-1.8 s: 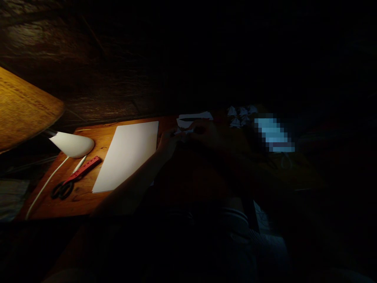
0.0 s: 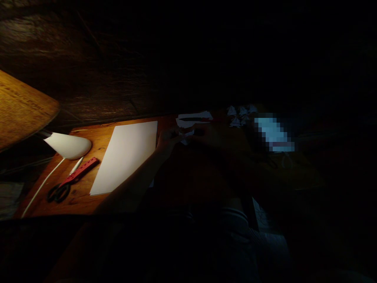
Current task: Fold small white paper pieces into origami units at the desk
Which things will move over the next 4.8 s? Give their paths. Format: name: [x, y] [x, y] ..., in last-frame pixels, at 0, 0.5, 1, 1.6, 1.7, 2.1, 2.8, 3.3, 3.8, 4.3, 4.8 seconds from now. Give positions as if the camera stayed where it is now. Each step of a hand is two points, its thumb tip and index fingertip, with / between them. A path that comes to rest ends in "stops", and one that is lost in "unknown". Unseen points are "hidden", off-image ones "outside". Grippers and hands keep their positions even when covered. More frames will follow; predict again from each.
small folded white paper piece: [186, 137] [186, 137] [185, 136] [184, 137] [184, 137] [185, 137] [183, 138] [184, 128] [184, 127] [185, 131] [187, 134]
left hand: [188, 135]/[179, 138] [189, 135]/[180, 140] [190, 136]/[182, 140] [183, 132]/[178, 136] [182, 132]/[177, 135] [183, 131]/[178, 135] [179, 132]/[176, 135] [188, 133]/[182, 128] [188, 131]/[177, 126] [188, 136]/[185, 130] [187, 136]/[187, 131]
right hand: [187, 138]/[189, 135] [185, 135]/[190, 135] [189, 134]/[190, 135] [189, 134]/[192, 135] [189, 135]/[192, 135] [189, 135]/[193, 135] [190, 137]/[192, 136] [188, 133]/[193, 133] [189, 134]/[185, 124] [188, 132]/[186, 130] [188, 132]/[191, 133]

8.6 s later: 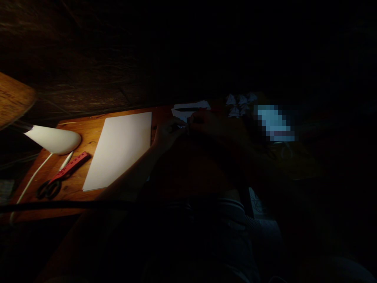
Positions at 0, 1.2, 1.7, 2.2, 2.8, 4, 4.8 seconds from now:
small folded white paper piece: [183, 127] [183, 124] [182, 118] [184, 116] [184, 121] [183, 124] [184, 124]
left hand: [188, 129]/[185, 126] [185, 129]/[184, 125] [183, 126]/[181, 125] [185, 124]/[180, 124] [183, 123]/[178, 122] [185, 127]/[181, 126] [183, 128]/[182, 125]
right hand: [190, 127]/[190, 129] [189, 124]/[189, 125] [185, 123]/[186, 112] [183, 123]/[184, 109] [186, 123]/[184, 119] [185, 128]/[187, 126] [184, 127]/[185, 125]

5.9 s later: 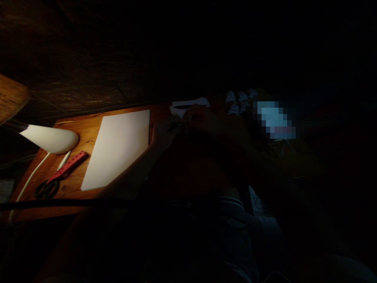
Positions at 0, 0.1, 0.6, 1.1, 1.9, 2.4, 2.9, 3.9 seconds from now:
small folded white paper piece: [184, 125] [184, 125] [185, 125] [185, 117] [185, 121] [185, 120] [181, 114] [181, 118]
left hand: [186, 126]/[184, 123] [186, 126]/[184, 124] [183, 128]/[185, 125] [185, 125]/[182, 124] [183, 121]/[179, 121] [182, 122]/[178, 122] [182, 120]/[174, 116] [180, 127]/[176, 127]
right hand: [186, 125]/[187, 123] [185, 125]/[187, 124] [184, 127]/[190, 126] [188, 124]/[185, 114] [183, 115]/[185, 104] [182, 116]/[186, 106] [180, 118]/[182, 110] unknown

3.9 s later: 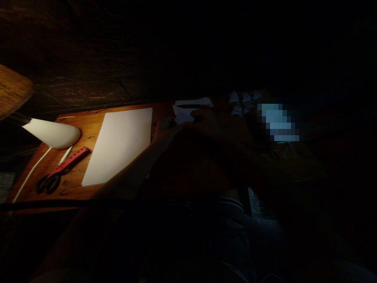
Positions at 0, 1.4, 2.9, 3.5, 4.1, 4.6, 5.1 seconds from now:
left hand: [183, 126]/[178, 126] [187, 122]/[181, 129] [186, 121]/[178, 124] [182, 123]/[177, 125] [178, 114]/[169, 121] [186, 120]/[176, 123] [185, 119]/[174, 118]

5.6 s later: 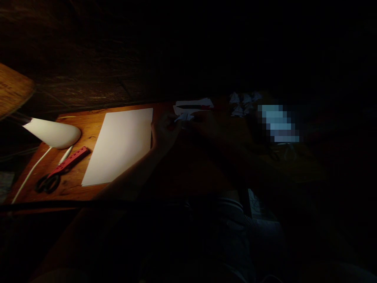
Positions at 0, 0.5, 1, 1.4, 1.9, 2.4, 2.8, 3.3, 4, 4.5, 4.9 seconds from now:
small folded white paper piece: [185, 118] [190, 121] [188, 124] [188, 125] [187, 124] [190, 125] stops
left hand: [182, 121]/[177, 120] [188, 122]/[184, 125] [187, 120]/[180, 123] [188, 125]/[181, 123] [187, 120]/[182, 120] [190, 124]/[181, 128] [191, 126]/[181, 130] [192, 123]/[188, 128] [192, 127]/[186, 136] [191, 129]/[187, 135] [190, 128]/[189, 135]
right hand: [180, 123]/[186, 125] [184, 121]/[190, 123] [187, 115]/[191, 123] [183, 115]/[190, 124] [188, 115]/[192, 123] [186, 114]/[189, 122] [185, 117]/[191, 125] [187, 111]/[192, 121] [185, 113]/[193, 124] [181, 121]/[190, 123] [182, 120]/[191, 122]

